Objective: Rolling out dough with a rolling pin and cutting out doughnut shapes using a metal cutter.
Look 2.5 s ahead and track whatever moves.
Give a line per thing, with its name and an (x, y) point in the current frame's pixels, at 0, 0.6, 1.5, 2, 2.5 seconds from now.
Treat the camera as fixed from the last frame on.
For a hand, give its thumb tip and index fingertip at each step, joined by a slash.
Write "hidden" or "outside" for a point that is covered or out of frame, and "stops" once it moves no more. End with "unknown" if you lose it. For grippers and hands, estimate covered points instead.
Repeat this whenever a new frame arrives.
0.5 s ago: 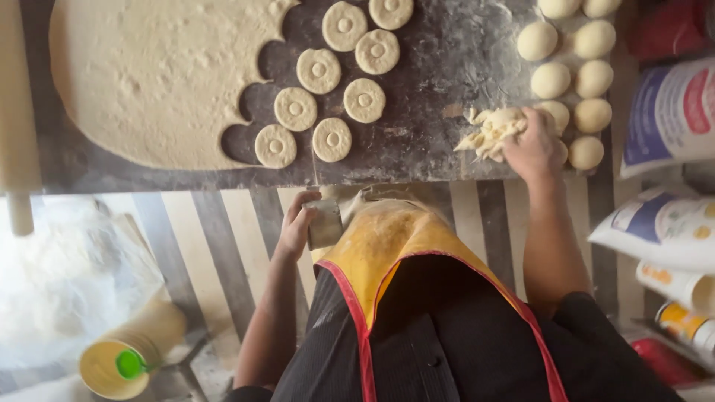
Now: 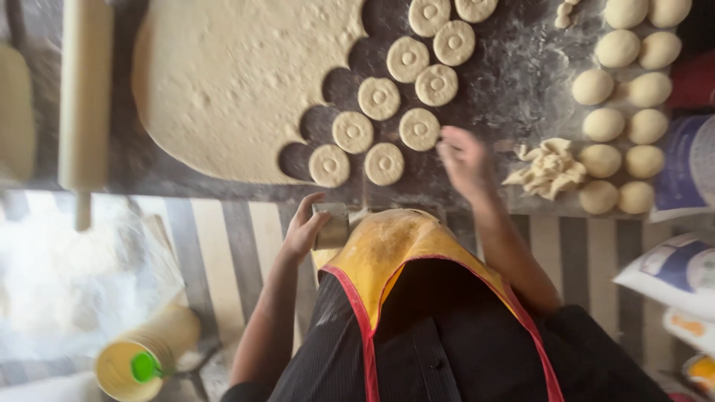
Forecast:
round metal doughnut cutter: (331, 226) (154, 172) (151, 162) (152, 158) (154, 151)
rolled-out dough sheet: (240, 78) (211, 29) outside outside outside
left hand: (325, 215)/(322, 195) (169, 171)/(138, 150) (164, 163)/(140, 141) (164, 159)/(143, 140) (169, 152)/(145, 132)
right hand: (443, 143)/(447, 128) (311, 77)/(335, 73) (233, 149)/(226, 109) (250, 105)/(262, 60) (359, 16)/outside

